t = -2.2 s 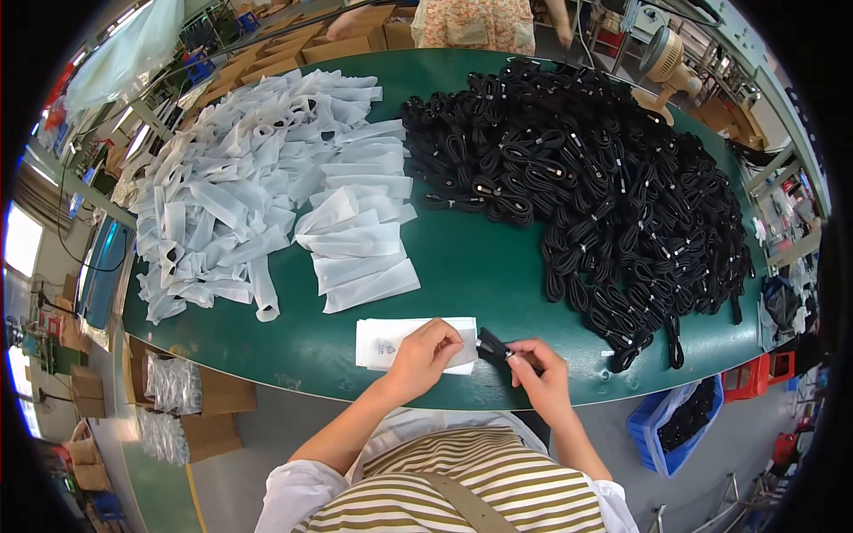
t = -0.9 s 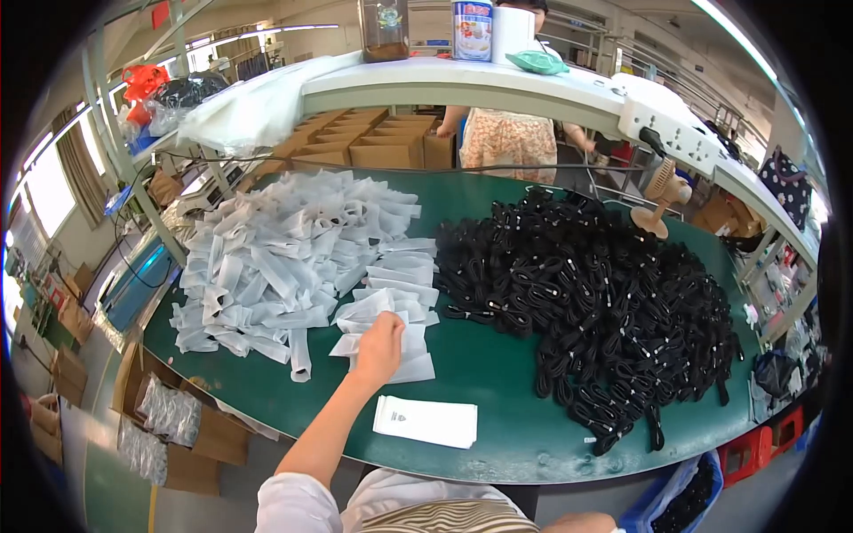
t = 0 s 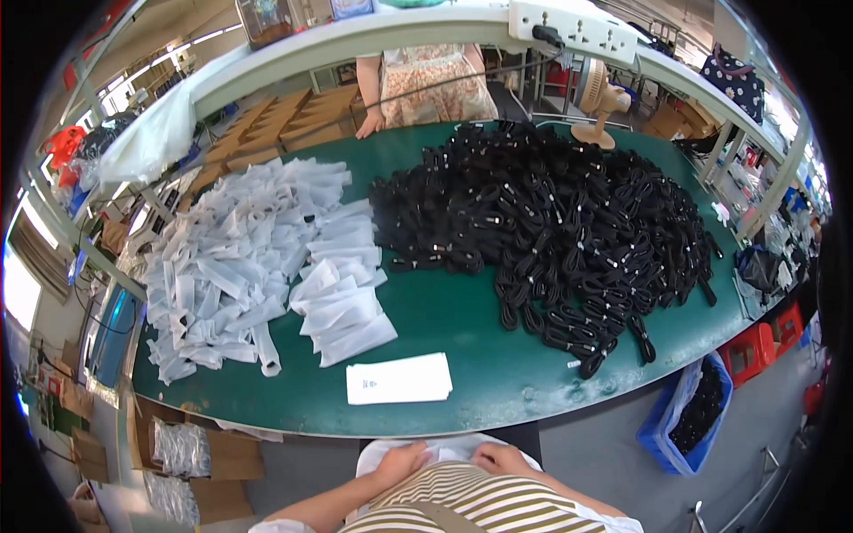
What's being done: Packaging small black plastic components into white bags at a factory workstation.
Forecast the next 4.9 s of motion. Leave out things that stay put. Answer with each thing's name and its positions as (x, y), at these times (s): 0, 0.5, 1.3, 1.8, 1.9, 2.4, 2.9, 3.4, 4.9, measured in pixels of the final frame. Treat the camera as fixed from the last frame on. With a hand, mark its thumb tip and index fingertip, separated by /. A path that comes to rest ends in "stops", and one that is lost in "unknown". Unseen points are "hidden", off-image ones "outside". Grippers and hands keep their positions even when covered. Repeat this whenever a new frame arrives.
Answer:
coiled black cable: hidden hidden hidden (483, 318) (473, 332) (492, 351) (512, 372) (482, 372) (406, 361)
white translucent bag: (399, 380) (399, 380) (399, 380) (399, 380) (399, 380) (399, 380) (399, 380) (399, 385) (403, 363)
left hand: (428, 459)/(423, 455) (456, 477)/(481, 466) (458, 479)/(486, 473) (402, 395)/(406, 360) (399, 392)/(402, 354) (411, 390)/(409, 349) (409, 406)/(410, 359) (433, 380)/(431, 375) (406, 345)/(401, 348)
right hand: (471, 469)/(469, 462) (495, 459)/(494, 454) (513, 373)/(514, 361) (482, 339)/(485, 330) (478, 351)/(483, 336) (499, 384)/(510, 372) (508, 388)/(522, 369) (482, 381)/(489, 364) (408, 372)/(406, 358)

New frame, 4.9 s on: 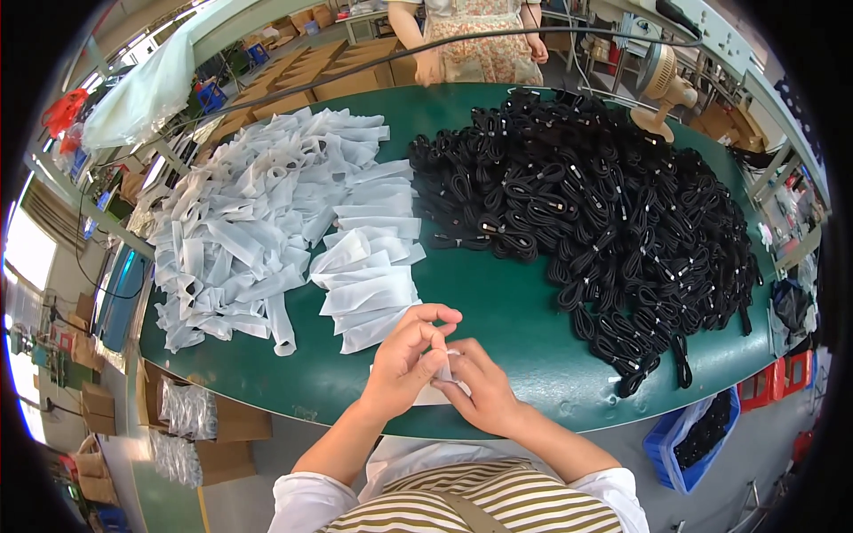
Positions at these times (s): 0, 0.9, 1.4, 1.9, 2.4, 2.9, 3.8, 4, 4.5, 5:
white translucent bag: (441, 368) (364, 256) hidden hidden hidden hidden hidden hidden hidden hidden
coiled black cable: hidden hidden hidden hidden (510, 319) (505, 347) (501, 393) (507, 400) (505, 401) (513, 402)
white translucent bag: hidden (432, 382) hidden hidden hidden (430, 361) (435, 376) (440, 368) (457, 351) (454, 361)
left hand: (450, 355)/(442, 355) (394, 326)/(386, 268) (356, 287)/(359, 258) (425, 387)/(440, 347) (450, 371)/(452, 353) (447, 382)/(446, 357) (463, 377)/(463, 373) (471, 388)/(469, 385) (469, 377)/(468, 376) (482, 385)/(479, 384)
right hand: (444, 378)/(445, 363) (439, 233)/(438, 211) (461, 295)/(465, 268) (515, 328)/(530, 313) (509, 337)/(517, 333) (512, 362)/(515, 351) (512, 404)/(510, 381) (505, 414)/(502, 390) (514, 420)/(500, 401) (518, 419)/(504, 403)

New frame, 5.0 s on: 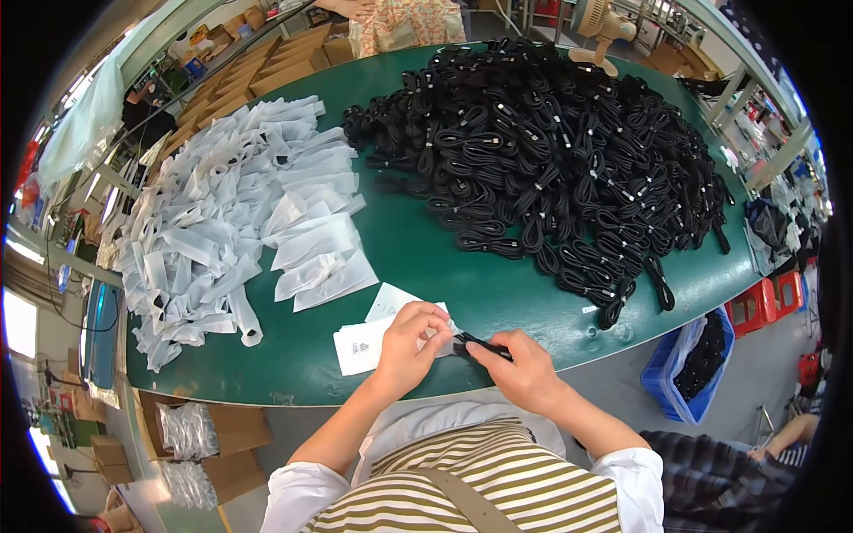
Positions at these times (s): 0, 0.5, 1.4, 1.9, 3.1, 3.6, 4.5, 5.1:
coiled black cable: (482, 348) (430, 324) hidden hidden hidden hidden hidden hidden
white translucent bag: (412, 314) (420, 329) (312, 241) stops
coiled black cable: hidden hidden (490, 287) (474, 351) (462, 350) (488, 349) (492, 313) (541, 284)
white translucent bag: (369, 345) (369, 345) (369, 345) (403, 329) (445, 315) (440, 346) (443, 326) (386, 289)
left hand: (447, 336)/(444, 335) (413, 306)/(410, 312) (439, 340)/(436, 331) (440, 342)/(435, 335) (431, 323)/(429, 326) (447, 312)/(448, 315) (427, 291)/(431, 295) (426, 309)/(423, 302)
right hand: (492, 365)/(473, 350) (454, 336)/(457, 311) (496, 306)/(498, 284) (484, 361)/(479, 337) (453, 359)/(455, 353) (494, 369)/(495, 374) (492, 330)/(493, 305) (532, 290)/(541, 252)

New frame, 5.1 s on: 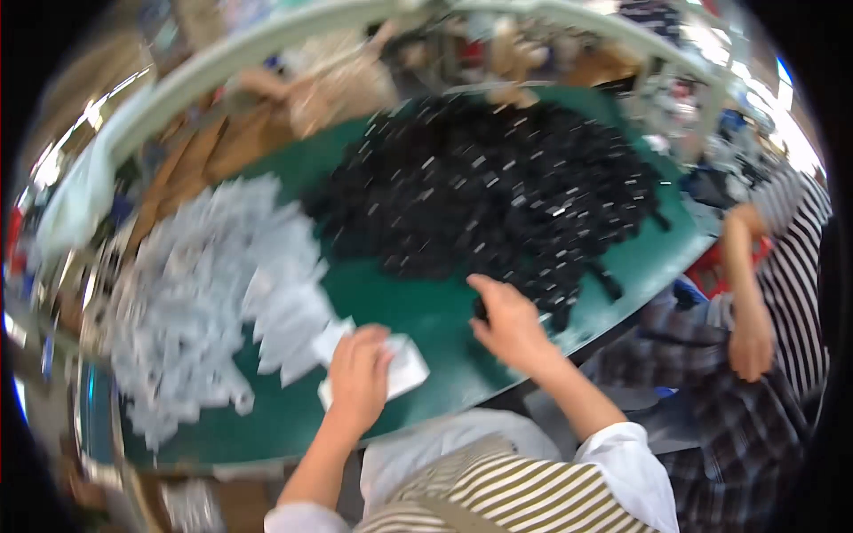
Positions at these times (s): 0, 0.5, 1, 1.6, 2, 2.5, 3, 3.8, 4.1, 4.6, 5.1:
coiled black cable: (482, 312) (450, 358) (467, 381) (393, 370) hidden hidden hidden hidden hidden hidden hidden
white translucent bag: (349, 342) (383, 367) (388, 360) (409, 390) (297, 354) (283, 346) (308, 380) (308, 380) (308, 380) hidden hidden
coiled black cable: hidden (537, 310) (537, 310) (537, 310) (537, 310) (496, 310) (523, 314) (420, 379) (378, 361) hidden hidden
white translucent bag: hidden (343, 400) (343, 400) (343, 400) (343, 400) (343, 400) (365, 390) (371, 377) (375, 373) (309, 341) (322, 376)
coiled black cable: hidden hidden hidden hidden hidden (482, 314) (482, 314) (482, 314) (482, 314) (470, 317) (459, 340)
left hand: (388, 355)/(383, 349) (392, 361)/(385, 358) (431, 383)/(424, 380) (382, 359)/(392, 348) (307, 367)/(286, 337) (315, 361)/(306, 325) (408, 383)/(404, 375) (413, 391)/(412, 388) (360, 361)/(358, 365) (312, 332)/(304, 330) (412, 378)/(407, 374)
right hand: (477, 320)/(475, 285) (469, 364)/(462, 351) (465, 378)/(460, 372) (402, 376)/(403, 364) (530, 306)/(547, 280) (514, 328)/(506, 301) (544, 324)/(549, 308) (432, 387)/(432, 372) (417, 368)/(419, 350) (480, 330)/(483, 315) (469, 352)/(474, 337)

